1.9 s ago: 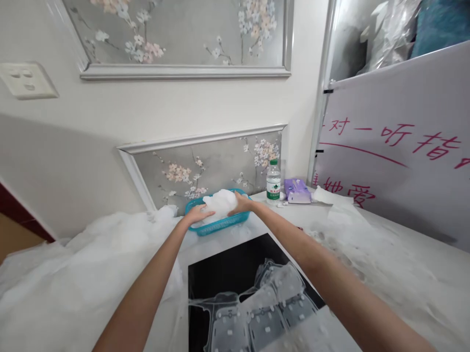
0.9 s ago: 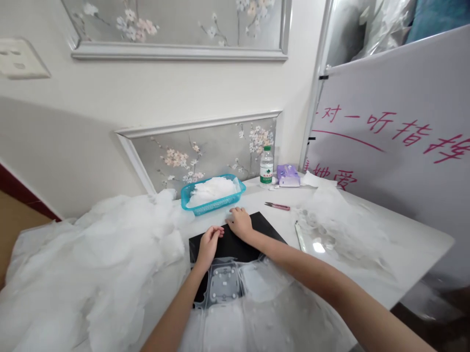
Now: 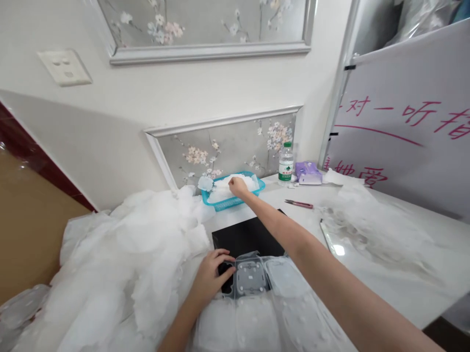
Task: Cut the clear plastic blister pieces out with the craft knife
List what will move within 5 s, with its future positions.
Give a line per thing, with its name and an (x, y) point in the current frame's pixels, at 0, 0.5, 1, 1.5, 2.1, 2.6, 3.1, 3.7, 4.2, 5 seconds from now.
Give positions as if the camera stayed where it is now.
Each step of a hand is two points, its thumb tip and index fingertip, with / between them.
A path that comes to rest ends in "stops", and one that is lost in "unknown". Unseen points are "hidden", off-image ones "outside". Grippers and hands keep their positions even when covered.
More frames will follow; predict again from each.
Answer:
clear plastic blister sheet: (257, 303) (262, 294) (254, 294) (260, 299) (260, 300) (262, 299) (267, 301) (261, 302) (263, 284) (271, 277)
left hand: (235, 267)/(236, 265) (219, 248)/(222, 248) (209, 242)/(214, 239) (236, 261)/(208, 232) (235, 265)/(212, 231) (237, 263)/(226, 245) (226, 252)/(228, 261) (227, 252)/(224, 244) (234, 259)/(233, 258) (241, 272)/(240, 265)
right hand: (225, 188)/(227, 184) (247, 251)/(248, 247) (251, 248)/(236, 238) (240, 245)/(233, 240) (234, 249)/(233, 250) (263, 216)/(261, 222) unknown

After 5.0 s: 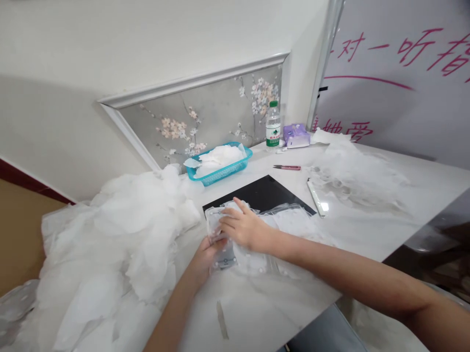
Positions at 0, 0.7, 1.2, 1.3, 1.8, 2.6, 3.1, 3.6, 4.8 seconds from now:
clear plastic blister sheet: (258, 238) (258, 241) (259, 252) (257, 251) (262, 238) (262, 235) (260, 232) (265, 244) (260, 248)
left hand: (229, 238)/(228, 232) (235, 237)/(239, 228) (228, 241)/(231, 239) (226, 248)/(227, 232) (227, 233)/(225, 227) (222, 233)/(218, 228) (226, 234)/(219, 228) (233, 251)/(225, 258) (233, 232)/(235, 226)
right hand: (228, 227)/(225, 228) (276, 161)/(275, 166) (286, 159)/(283, 161) (247, 191)/(246, 189) (232, 216)/(230, 211) (222, 239)/(220, 227) (243, 195)/(241, 200) (304, 156)/(298, 161) (241, 200)/(241, 197)

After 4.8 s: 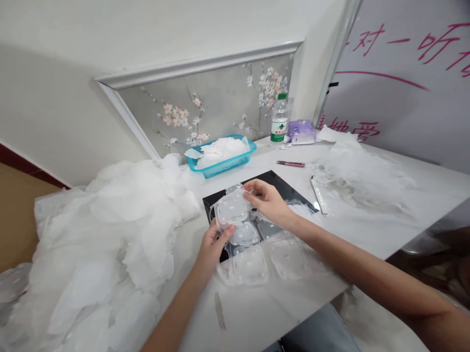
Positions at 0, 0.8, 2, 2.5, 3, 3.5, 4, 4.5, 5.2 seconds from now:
white craft knife: (319, 196) (319, 196) (319, 196) (319, 196) (319, 196) (324, 195) (308, 190) (279, 180) (262, 211)
left hand: (233, 225)/(235, 219) (241, 226)/(242, 224) (228, 222)/(227, 235) (230, 218)/(229, 233) (225, 216)/(226, 227) (221, 215)/(214, 219) (230, 221)/(225, 209) (228, 220)/(225, 210) (231, 223)/(229, 211)
right hand: (243, 193)/(243, 190) (246, 192)/(243, 194) (235, 221)/(227, 217) (235, 213)/(229, 212) (258, 196)/(262, 190) (308, 186)/(315, 186) unknown

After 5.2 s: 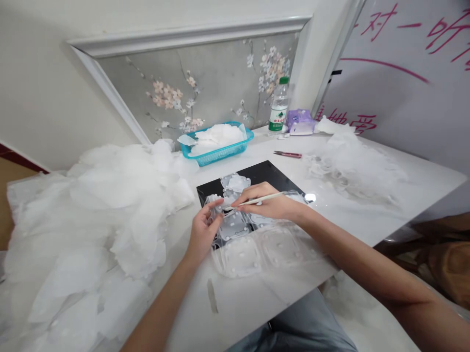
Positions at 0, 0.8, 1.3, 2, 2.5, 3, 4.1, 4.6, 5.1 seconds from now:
white craft knife: (258, 199) (257, 204) (257, 206) (262, 204) (258, 188) (254, 176) stops
left hand: (225, 213)/(222, 201) (228, 215)/(224, 201) (227, 215)/(224, 200) (224, 214)/(218, 199) (221, 211)/(214, 201) (218, 211)/(207, 202) (212, 215)/(211, 203) (224, 213)/(221, 224) (223, 215)/(224, 218)
right hand: (238, 210)/(232, 209) (236, 210)/(232, 213) (235, 210)/(231, 213) (239, 203)/(235, 205) (254, 180)/(247, 172) (218, 214)/(210, 210) (240, 170)/(240, 178) (218, 194)/(222, 195) (219, 197)/(227, 195)

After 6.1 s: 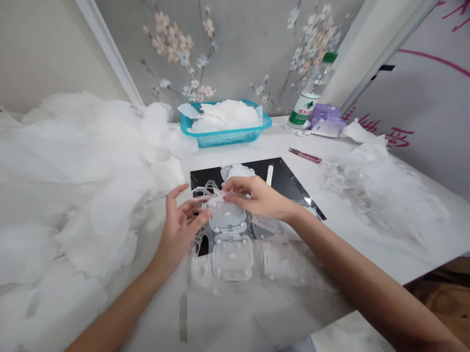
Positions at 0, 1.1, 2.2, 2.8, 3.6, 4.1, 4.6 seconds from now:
left hand: (211, 213)/(197, 193) (204, 202)/(201, 201) (217, 220)/(207, 205) (217, 220)/(206, 206) (215, 227)/(213, 217) (208, 243)/(200, 244) (199, 211)/(215, 218)
right hand: (226, 199)/(224, 202) (211, 212)/(212, 204) (228, 195)/(228, 199) (218, 213)/(218, 218) (280, 146)/(275, 154) (284, 156)/(277, 163) (232, 205)/(222, 202)

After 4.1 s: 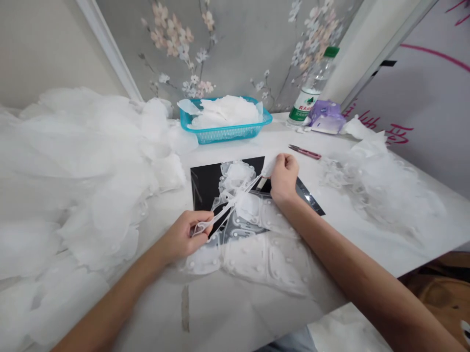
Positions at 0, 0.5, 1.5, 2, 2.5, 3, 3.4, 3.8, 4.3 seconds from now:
white craft knife: (263, 181) (263, 181) (287, 140) (293, 159) (284, 169) (263, 185) (269, 191) (249, 230) (272, 189)
left hand: (208, 237)/(201, 238) (200, 205)/(215, 212) unknown
right hand: (284, 152)/(276, 158) (232, 199)/(222, 196) (281, 143)/(289, 141) (291, 158)/(291, 174) (284, 136)/(277, 170) (226, 188)/(232, 198) (223, 199)/(237, 214) (216, 218)/(225, 221) (231, 185)/(233, 206)

